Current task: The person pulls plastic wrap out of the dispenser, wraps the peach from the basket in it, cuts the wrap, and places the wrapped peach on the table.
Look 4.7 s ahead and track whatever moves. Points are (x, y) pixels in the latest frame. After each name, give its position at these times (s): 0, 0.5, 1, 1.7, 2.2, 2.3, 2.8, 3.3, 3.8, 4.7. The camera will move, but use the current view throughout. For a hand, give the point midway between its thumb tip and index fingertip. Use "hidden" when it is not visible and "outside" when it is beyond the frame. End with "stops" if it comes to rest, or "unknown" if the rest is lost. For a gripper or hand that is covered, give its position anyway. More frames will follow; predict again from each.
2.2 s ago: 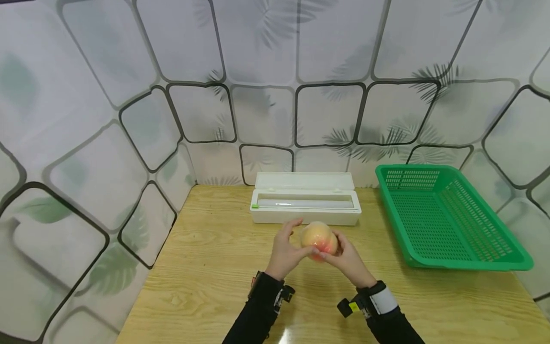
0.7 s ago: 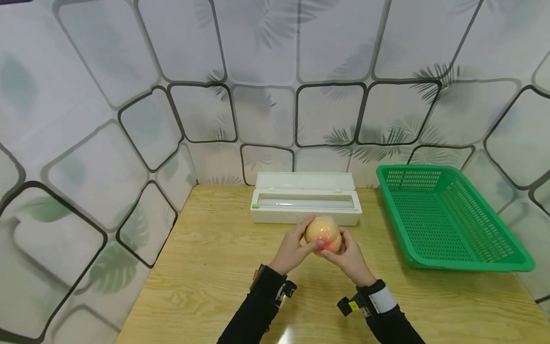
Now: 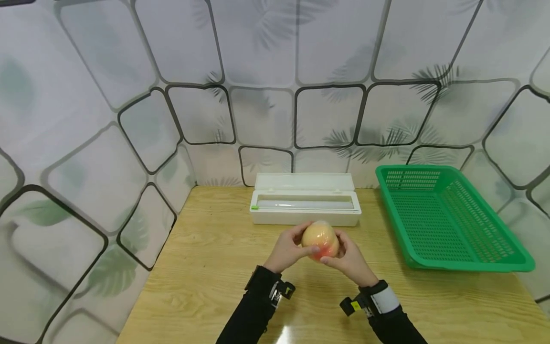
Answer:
yellow and pink peach in plastic wrap: (321, 241) (320, 245) (318, 250) (318, 250) (309, 236) (307, 233) (308, 230) (310, 231) (312, 234) (316, 243)
left hand: (316, 233) (317, 239) (317, 246) (317, 246) (307, 235) (305, 232) (305, 230) (308, 232) (310, 236) (315, 243)
right hand: (322, 243) (321, 246) (319, 253) (323, 241) (327, 231) (327, 231) (323, 231) (321, 230) (321, 232) (320, 240)

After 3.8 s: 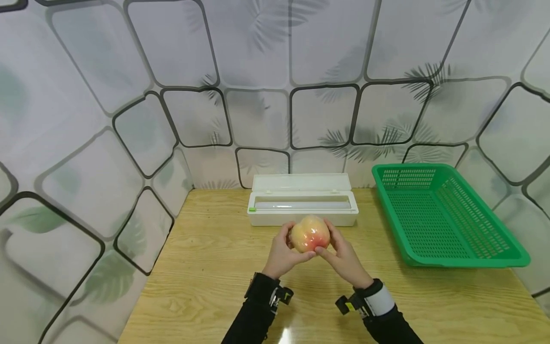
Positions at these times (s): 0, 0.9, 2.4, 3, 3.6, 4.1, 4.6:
yellow and pink peach in plastic wrap: (309, 234) (313, 243) (320, 235) (316, 237) (317, 237) (314, 239) (316, 246)
right hand: (319, 232) (318, 240) (323, 230) (326, 225) (328, 223) (324, 227) (323, 229)

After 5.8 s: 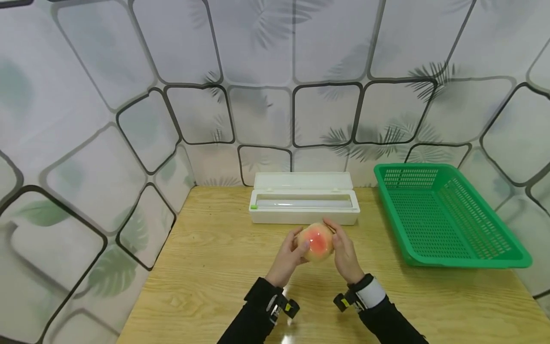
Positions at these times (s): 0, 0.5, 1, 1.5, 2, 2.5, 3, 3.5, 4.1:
yellow and pink peach in plastic wrap: (315, 242) (317, 239) (317, 240) (312, 241) (305, 233) (310, 234) (312, 235) (311, 235) (307, 239)
left hand: (307, 234) (309, 236) (313, 236) (306, 235) (299, 231) (295, 228) (296, 232) (300, 235) (299, 241)
right hand: (327, 226) (327, 224) (326, 226) (322, 229) (317, 240) (323, 238) (327, 235) (321, 236) (316, 238)

